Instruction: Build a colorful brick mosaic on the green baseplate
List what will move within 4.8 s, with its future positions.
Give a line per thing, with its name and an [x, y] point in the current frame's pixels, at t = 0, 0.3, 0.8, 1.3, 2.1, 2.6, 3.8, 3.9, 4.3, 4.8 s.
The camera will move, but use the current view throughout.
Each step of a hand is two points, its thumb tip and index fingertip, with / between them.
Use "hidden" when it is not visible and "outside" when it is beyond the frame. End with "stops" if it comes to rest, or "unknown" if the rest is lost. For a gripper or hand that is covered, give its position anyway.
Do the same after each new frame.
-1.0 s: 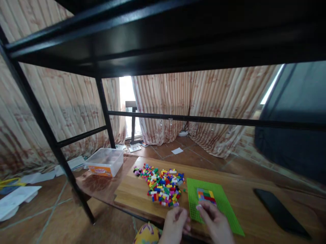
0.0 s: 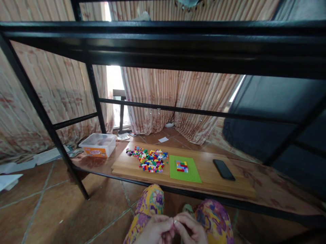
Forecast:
small pale lilac brick: [174, 220] [177, 222] [178, 216] [182, 190] [185, 168] [185, 168] [186, 170] hidden hidden hidden
left hand: [175, 220]/[173, 234] [177, 218]/[176, 228] [179, 213]/[177, 222] [187, 181]/[187, 184] [185, 172]/[187, 170] [185, 172]/[187, 169] [183, 171]/[182, 170] [182, 170]/[182, 170] [185, 175]/[186, 171] [187, 175]/[187, 170]
right hand: [176, 223]/[172, 229] [177, 225]/[172, 222] [179, 218]/[174, 219] [186, 182]/[183, 182] [187, 167]/[185, 168] [188, 168]/[186, 168] [188, 167]/[189, 167] [191, 168]/[191, 168] [187, 175]/[184, 174] [188, 175]/[186, 177]

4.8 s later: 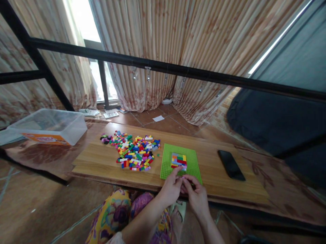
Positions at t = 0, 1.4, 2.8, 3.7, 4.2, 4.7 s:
left hand: [184, 178]/[185, 168] [185, 186]/[188, 173] [184, 188]/[188, 176] [156, 176]/[159, 172] [149, 172]/[149, 170] [156, 171]/[157, 176]
right hand: [185, 180]/[182, 178] [185, 168]/[186, 169] [188, 172]/[187, 169] [159, 168]/[157, 166] [152, 168]/[149, 170] [157, 174]/[154, 176]

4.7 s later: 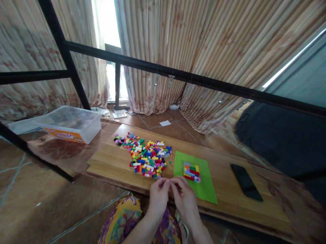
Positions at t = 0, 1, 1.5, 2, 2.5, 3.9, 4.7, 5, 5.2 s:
long dark green brick: hidden hidden hidden hidden hidden hidden [168, 179] [196, 189] [208, 196]
left hand: [171, 179]/[171, 184] [178, 185]/[177, 185] [177, 186]/[177, 184] [177, 186]/[177, 185] [176, 187]/[177, 186] [166, 195]/[169, 194] [168, 200]/[167, 194] [167, 199]/[165, 193] [166, 199]/[164, 193]
right hand: [173, 183]/[169, 185] [200, 179]/[197, 179] [200, 180]/[197, 179] [199, 181]/[197, 180] [202, 160]/[200, 157] [157, 163]/[156, 159] [170, 182]/[165, 174] [197, 192]/[192, 185] [209, 198]/[203, 191]

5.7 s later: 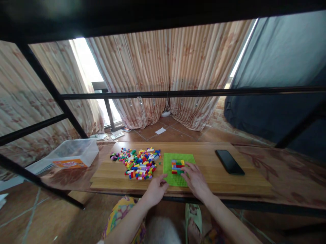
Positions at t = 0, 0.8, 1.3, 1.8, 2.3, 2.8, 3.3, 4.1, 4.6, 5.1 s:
long dark green brick: [180, 172] [176, 169] stops
small green brick: hidden hidden hidden hidden hidden hidden hidden [153, 169] [161, 163] [183, 167]
left hand: [168, 185]/[169, 176] [174, 183]/[173, 173] [174, 183]/[173, 172] [174, 183]/[173, 172] [173, 183]/[171, 169] [174, 186]/[174, 180] [178, 202]/[180, 196] [172, 198]/[173, 199] [166, 185]/[168, 185] [172, 183]/[171, 171]
right hand: [183, 175]/[180, 172] [179, 171]/[177, 167] [177, 172]/[175, 171] [179, 174]/[175, 172] [191, 161]/[187, 159] [169, 164]/[166, 163] [153, 175]/[150, 174] [155, 172]/[152, 171] [163, 165]/[161, 163] [183, 167]/[183, 167]

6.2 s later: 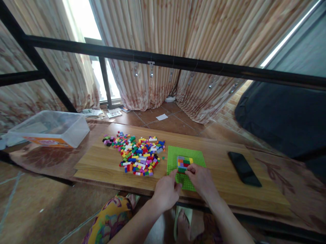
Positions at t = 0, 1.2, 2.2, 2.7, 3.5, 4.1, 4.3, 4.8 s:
small yellow brick: hidden hidden hidden hidden hidden [164, 164] [168, 167] [177, 167]
left hand: [179, 185]/[179, 171] [179, 185]/[178, 170] [178, 188]/[177, 174] [164, 186]/[164, 184] [160, 184]/[159, 186] [160, 167]/[163, 164] [169, 168]/[170, 167] [178, 167]/[176, 168]
right hand: [187, 171]/[186, 172] [193, 178]/[187, 172] [180, 167]/[177, 166] [156, 165]/[152, 162] [153, 166]/[150, 166] [167, 164]/[162, 164] [171, 168]/[165, 166] [177, 171]/[174, 169]

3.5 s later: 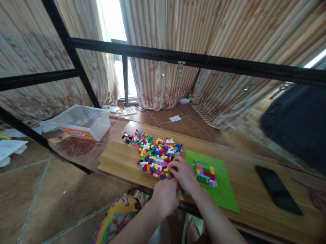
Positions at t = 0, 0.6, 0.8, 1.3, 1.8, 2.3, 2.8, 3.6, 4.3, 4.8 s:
small yellow brick: hidden [185, 169] [190, 173] [200, 175] [214, 181] [210, 180] [210, 180] [208, 180] [209, 181] hidden
left hand: [178, 189]/[176, 191] [180, 171]/[182, 168] [190, 174]/[190, 173] [201, 175]/[198, 176] [201, 183]/[200, 178] [199, 185]/[199, 179] [199, 186]/[199, 179] [200, 187]/[202, 181] [200, 191]/[201, 182] [197, 192]/[201, 187]
right hand: [170, 169]/[167, 168] [187, 169]/[182, 169] [192, 174]/[185, 171] [199, 179]/[196, 176] [216, 183]/[210, 181] [211, 182]/[206, 180] [215, 180]/[211, 175] [210, 176]/[213, 170] [215, 172]/[215, 167] [185, 164]/[180, 161]

